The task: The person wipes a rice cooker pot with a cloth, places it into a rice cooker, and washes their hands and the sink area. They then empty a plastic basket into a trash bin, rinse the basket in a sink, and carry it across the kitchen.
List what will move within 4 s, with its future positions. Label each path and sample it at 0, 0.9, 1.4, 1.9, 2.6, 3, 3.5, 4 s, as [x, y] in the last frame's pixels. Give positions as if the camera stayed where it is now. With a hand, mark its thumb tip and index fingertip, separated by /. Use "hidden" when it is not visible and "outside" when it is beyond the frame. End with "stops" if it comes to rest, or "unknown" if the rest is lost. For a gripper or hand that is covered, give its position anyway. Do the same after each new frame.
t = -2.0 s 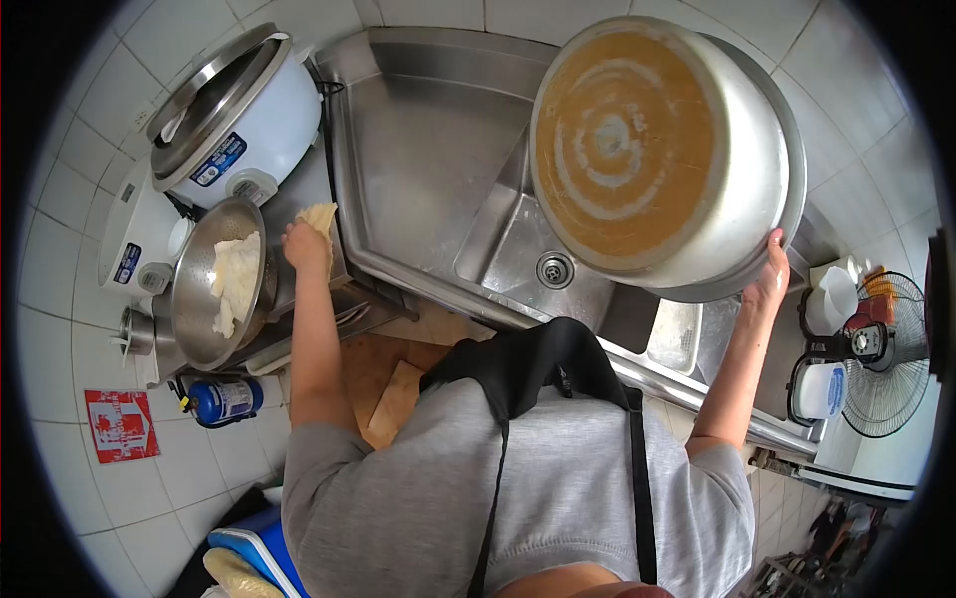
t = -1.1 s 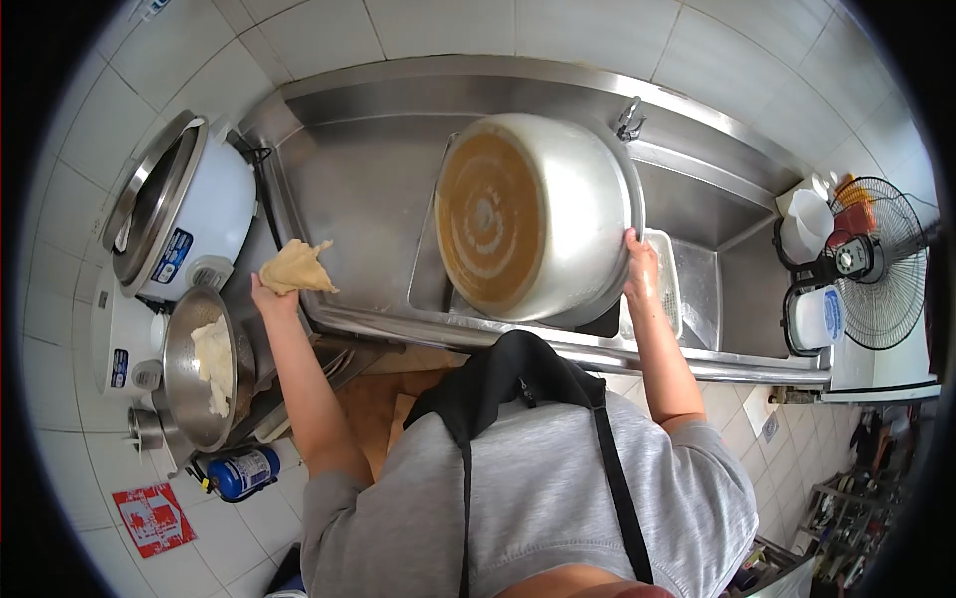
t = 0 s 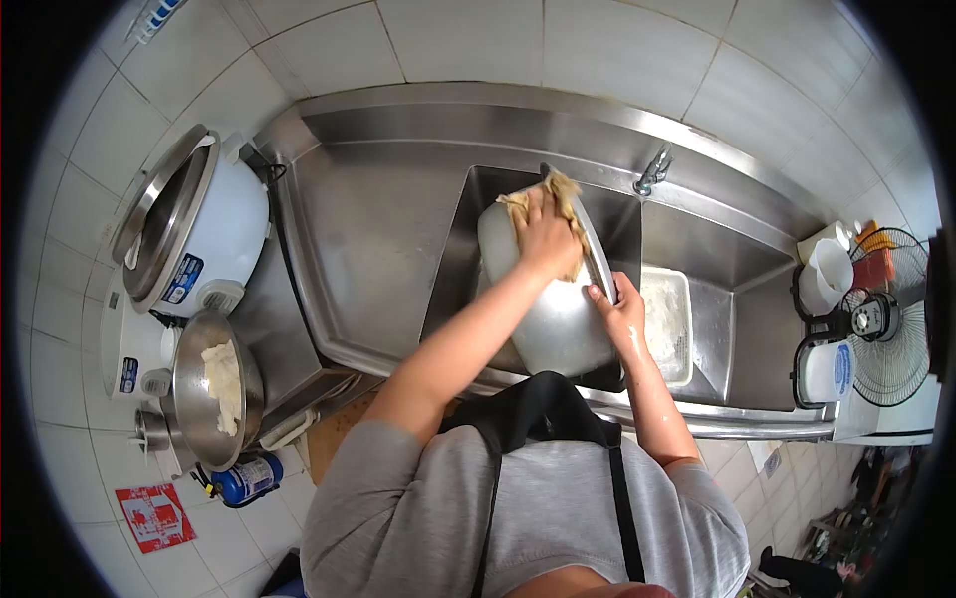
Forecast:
large metal rice cooker pot: [550, 292] [538, 223] [555, 243] [571, 234] [527, 244] [468, 262] [593, 250] [507, 232]
yellow cloth: [550, 206] [514, 138] [469, 168] [458, 230] [459, 255] [483, 338] [475, 311] [331, 314]
left hand: [578, 225]/[564, 203] [554, 181]/[522, 153] [474, 184]/[478, 184] [447, 197]/[484, 190] [442, 264]/[467, 237] [459, 310]/[487, 286] [467, 245]/[501, 236] [254, 230]/[287, 213]
right hand: [591, 287]/[601, 287] [622, 184]/[617, 166] [606, 207]/[607, 195] [719, 231]/[731, 181] [622, 247]/[673, 203] [550, 307]/[615, 255] [817, 375]/[829, 332] [765, 275]/[759, 253]

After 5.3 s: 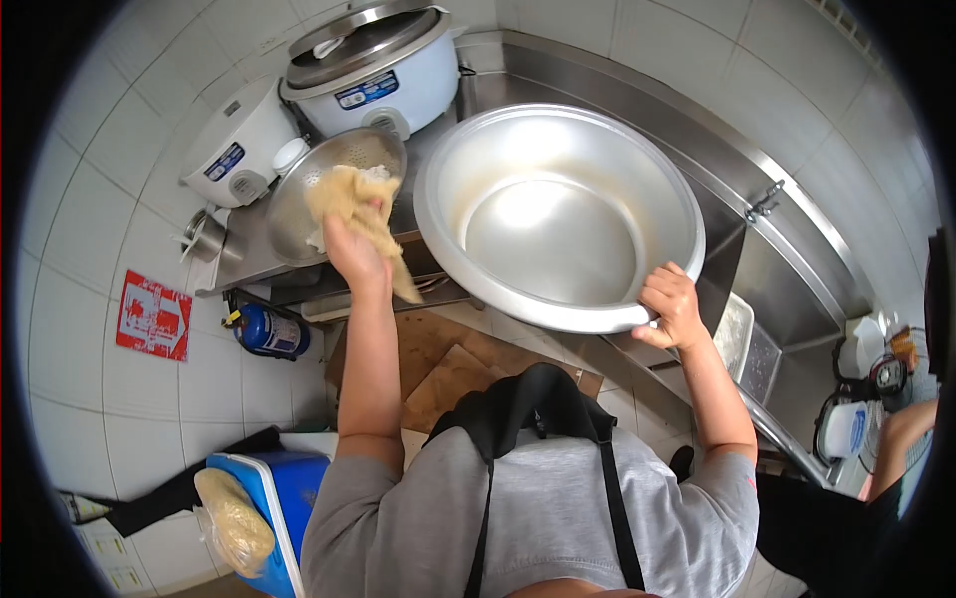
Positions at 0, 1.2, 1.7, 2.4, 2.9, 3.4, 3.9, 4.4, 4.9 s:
large metal rice cooker pot: [557, 217] [560, 236] [549, 235] [567, 173] [356, 101] [264, 90] [222, 89] [239, 111] [240, 123]
yellow cloth: [358, 209] [669, 114] [513, 105] [777, 228] [710, 213] [646, 203] [591, 198] [585, 196] [568, 190]
left hand: [332, 206]/[349, 183] [445, 265]/[415, 235] [439, 243]/[433, 232] [413, 178]/[405, 157] unknown
right hand: [629, 334]/[655, 305] [634, 105]/[652, 120] [491, 116]/[487, 110] [765, 203]/[748, 193] unknown

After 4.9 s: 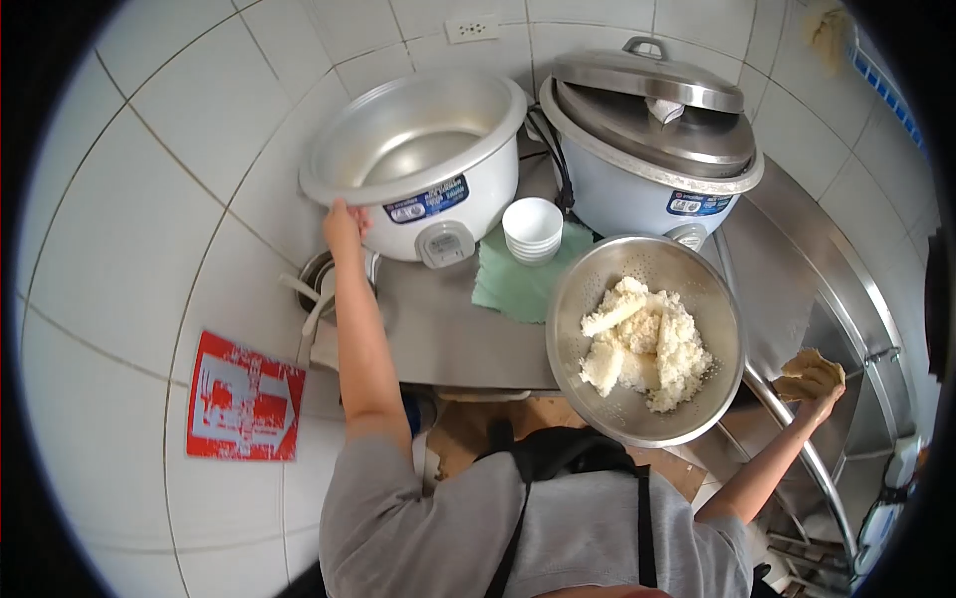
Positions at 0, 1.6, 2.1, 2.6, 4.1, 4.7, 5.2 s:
large metal rice cooker pot: [415, 138] [394, 123] [394, 123] hidden hidden hidden hidden
yellow cloth: [808, 375] [768, 487] [765, 485] [750, 495] [734, 288] [734, 288] hidden
steel rice cooker lid: [648, 79] [648, 45] [435, 107] [405, 120] [384, 129] stops
black power cord of white cooker: [553, 157] [553, 157] [553, 157] [553, 157] [527, 106] [465, 91] [371, 81]
left hand: [335, 198]/[353, 205] [659, 3]/[652, 8] [425, 60]/[412, 55] [407, 101]/[393, 89] [537, 75]/[539, 79] unknown
right hand: [841, 383]/[835, 366] [785, 506]/[783, 486] [788, 515]/[791, 499] [777, 522]/[781, 504] [776, 292]/[775, 295] unknown

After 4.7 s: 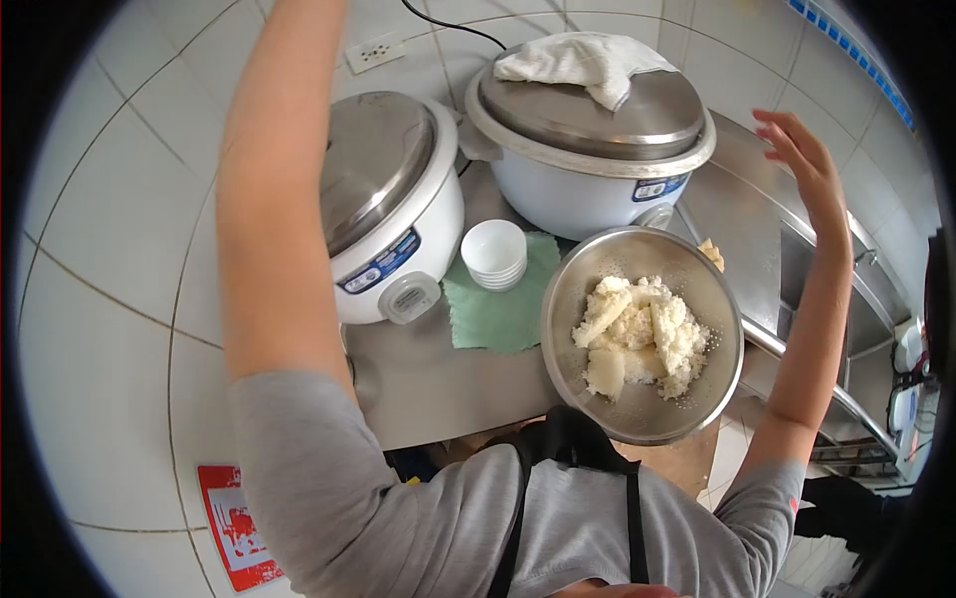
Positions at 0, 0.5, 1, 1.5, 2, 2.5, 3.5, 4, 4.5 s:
white rice cooker: [396, 247] [396, 247] [396, 247] [396, 247] [396, 247] [396, 247] [396, 247] [377, 239] [368, 221]
black power cord of white cooker: [393, 140] [260, 182] [188, 280] [75, 351] [218, 191] [307, 136] [274, 200] stops
black power cord of blue cooker: hidden [508, 5] [512, 108] [551, 186] stops

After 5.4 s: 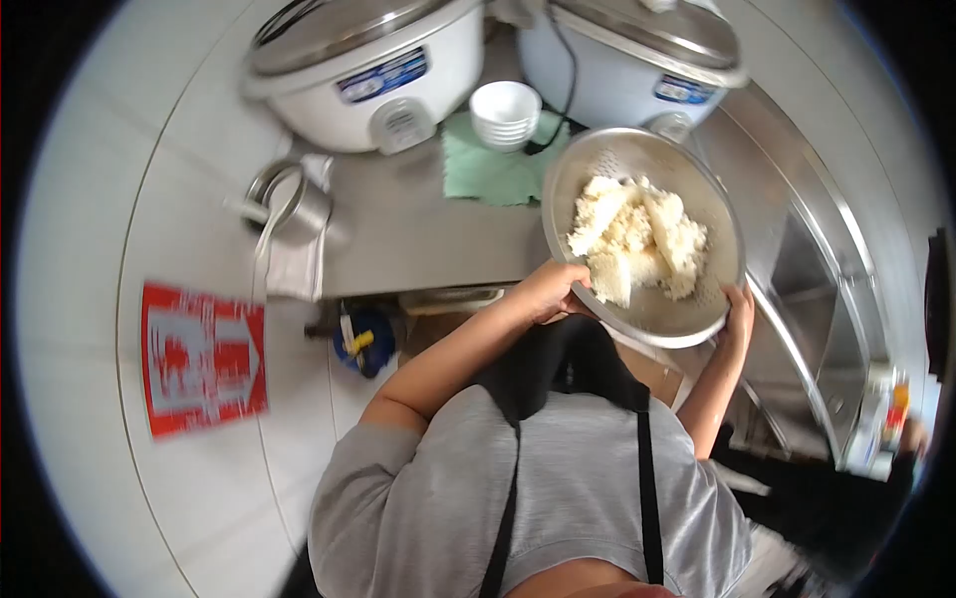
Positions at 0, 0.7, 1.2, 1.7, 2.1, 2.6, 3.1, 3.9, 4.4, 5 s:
yellow cloth: hidden [736, 219] [736, 219] [698, 190] stops
black power cord of blue cooker: [569, 75] [569, 75] [569, 75] [569, 75] outside [664, 15] [675, 30] stops
steel colander with rice: [644, 236] [485, 296] [423, 229] [418, 222] stops
white towel: outside outside outside outside outside outside [711, 183] [626, 111] [524, 181] [569, 46]
left hand: [587, 284]/[596, 278] [465, 410]/[457, 379] [437, 324]/[441, 316] [627, 141]/[600, 112] outside [698, 38]/[687, 43] [771, 122]/[755, 103] [627, 56]/[610, 50] [558, 158]/[530, 139] outside
right hand: [729, 284]/[729, 266] [576, 232]/[556, 208] [686, 178]/[694, 176] [696, 186]/[692, 183] [761, 44]/[757, 36] unknown

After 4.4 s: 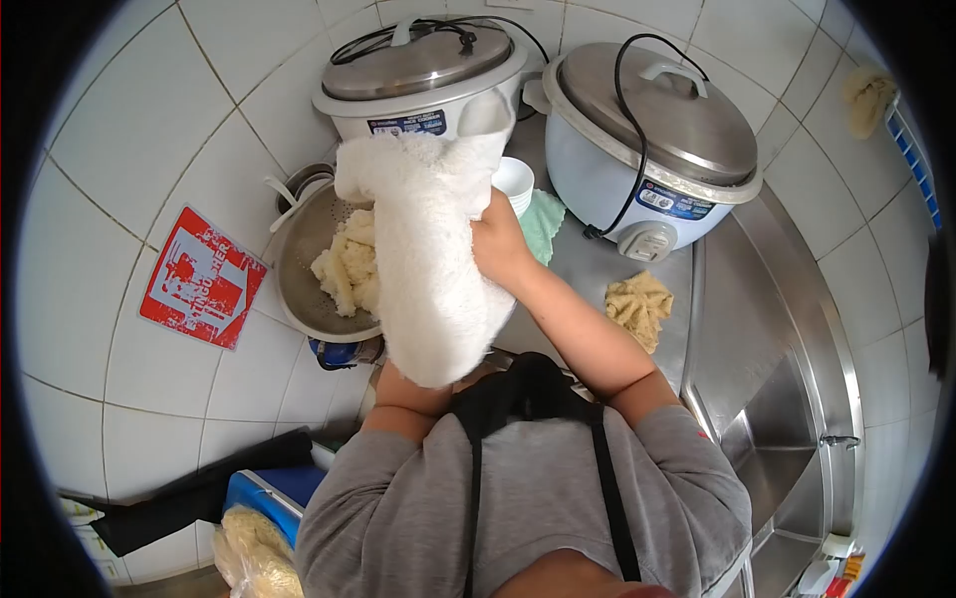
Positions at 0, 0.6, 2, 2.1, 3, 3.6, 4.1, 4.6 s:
yellow cloth: [639, 308] [639, 308] [639, 308] [639, 308] [639, 308] [639, 308] [624, 306] [506, 129]
white towel: [433, 247] [478, 141] [646, 138] [650, 97] [633, 163] [705, 92] [674, 99] [674, 99]
left hand: [420, 234]/[425, 214] [304, 58]/[322, 42] [578, 23]/[525, 72] outside/[511, 19] [501, 44]/[479, 42] outside [506, 232]/[484, 215] [511, 253]/[475, 227]
right hand: [439, 215]/[441, 177] [622, 73]/[604, 63] [788, 135]/[802, 89] [808, 120]/[816, 81] [853, 180]/[840, 161] [788, 42]/[802, 31] [610, 304]/[611, 288] [520, 136]/[510, 122]

